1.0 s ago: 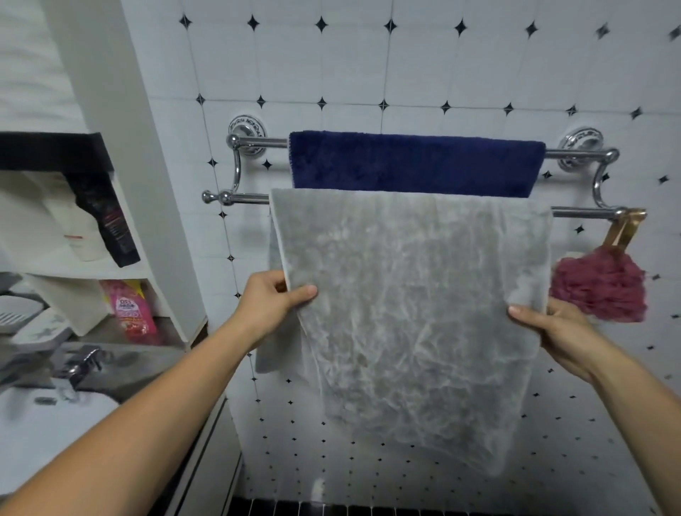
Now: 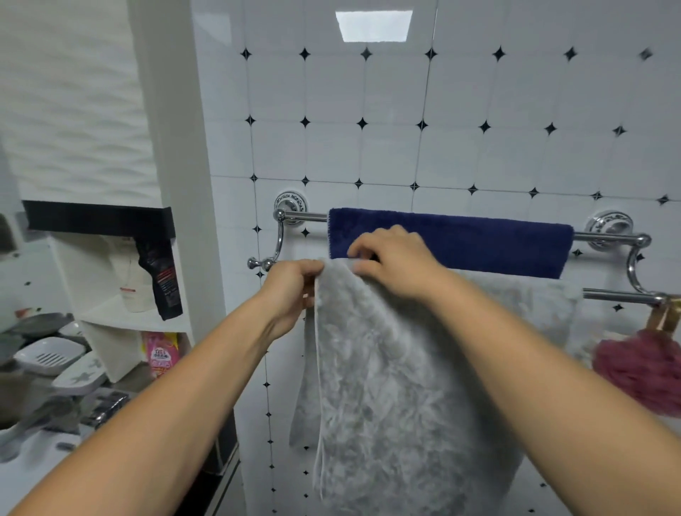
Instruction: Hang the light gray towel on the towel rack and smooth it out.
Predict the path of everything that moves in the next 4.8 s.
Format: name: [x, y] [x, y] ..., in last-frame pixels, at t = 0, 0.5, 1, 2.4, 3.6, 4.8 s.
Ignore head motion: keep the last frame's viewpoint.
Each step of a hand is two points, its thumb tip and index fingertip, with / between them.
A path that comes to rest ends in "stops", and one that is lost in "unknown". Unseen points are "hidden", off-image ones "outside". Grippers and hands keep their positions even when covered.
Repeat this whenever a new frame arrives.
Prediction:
light gray towel: [420, 388] [424, 387] [421, 385] [418, 386] [411, 386] [409, 378]
left hand: [320, 268]/[332, 273] [336, 265]/[332, 273] [325, 264]/[324, 255] [320, 262]/[309, 261] [331, 369]/[328, 366] [310, 356]/[297, 346]
right hand: [359, 260]/[353, 261] [380, 257]/[380, 266] [528, 286]/[527, 285] [515, 369]/[521, 350] [318, 292]/[318, 284] [384, 253]/[386, 253]

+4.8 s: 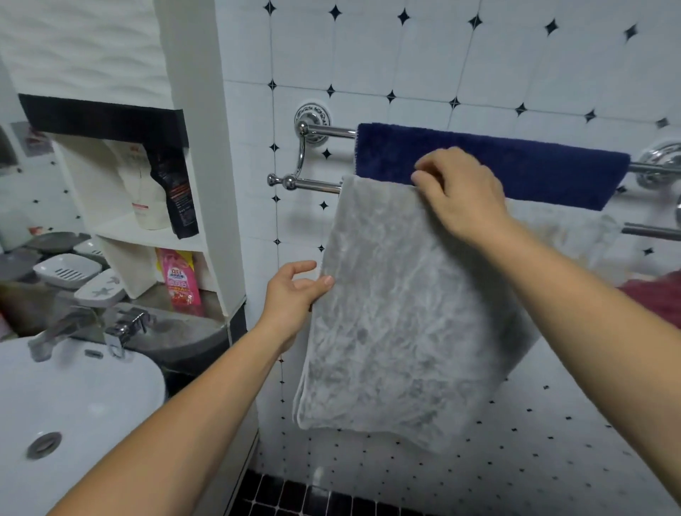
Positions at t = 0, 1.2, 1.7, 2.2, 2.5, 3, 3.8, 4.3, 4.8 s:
light gray towel: [431, 303] [443, 306] [442, 309] [444, 311] [450, 310] [447, 313] [453, 312] [451, 312] [451, 303]
left hand: [331, 279]/[317, 269] [357, 277]/[354, 279] [335, 183]/[346, 200] [342, 236]/[351, 231] [345, 221]/[348, 215] [346, 187]/[347, 195] [359, 190]/[348, 191] [365, 212]/[343, 211] [353, 258]/[343, 269]
right hand: [419, 172]/[419, 174] [542, 284]/[536, 284] [614, 238]/[592, 241] [573, 261]/[566, 255] [577, 263]/[580, 257] [606, 233]/[606, 246] [605, 225]/[617, 232] [586, 255]/[617, 250] [537, 311]/[541, 303]

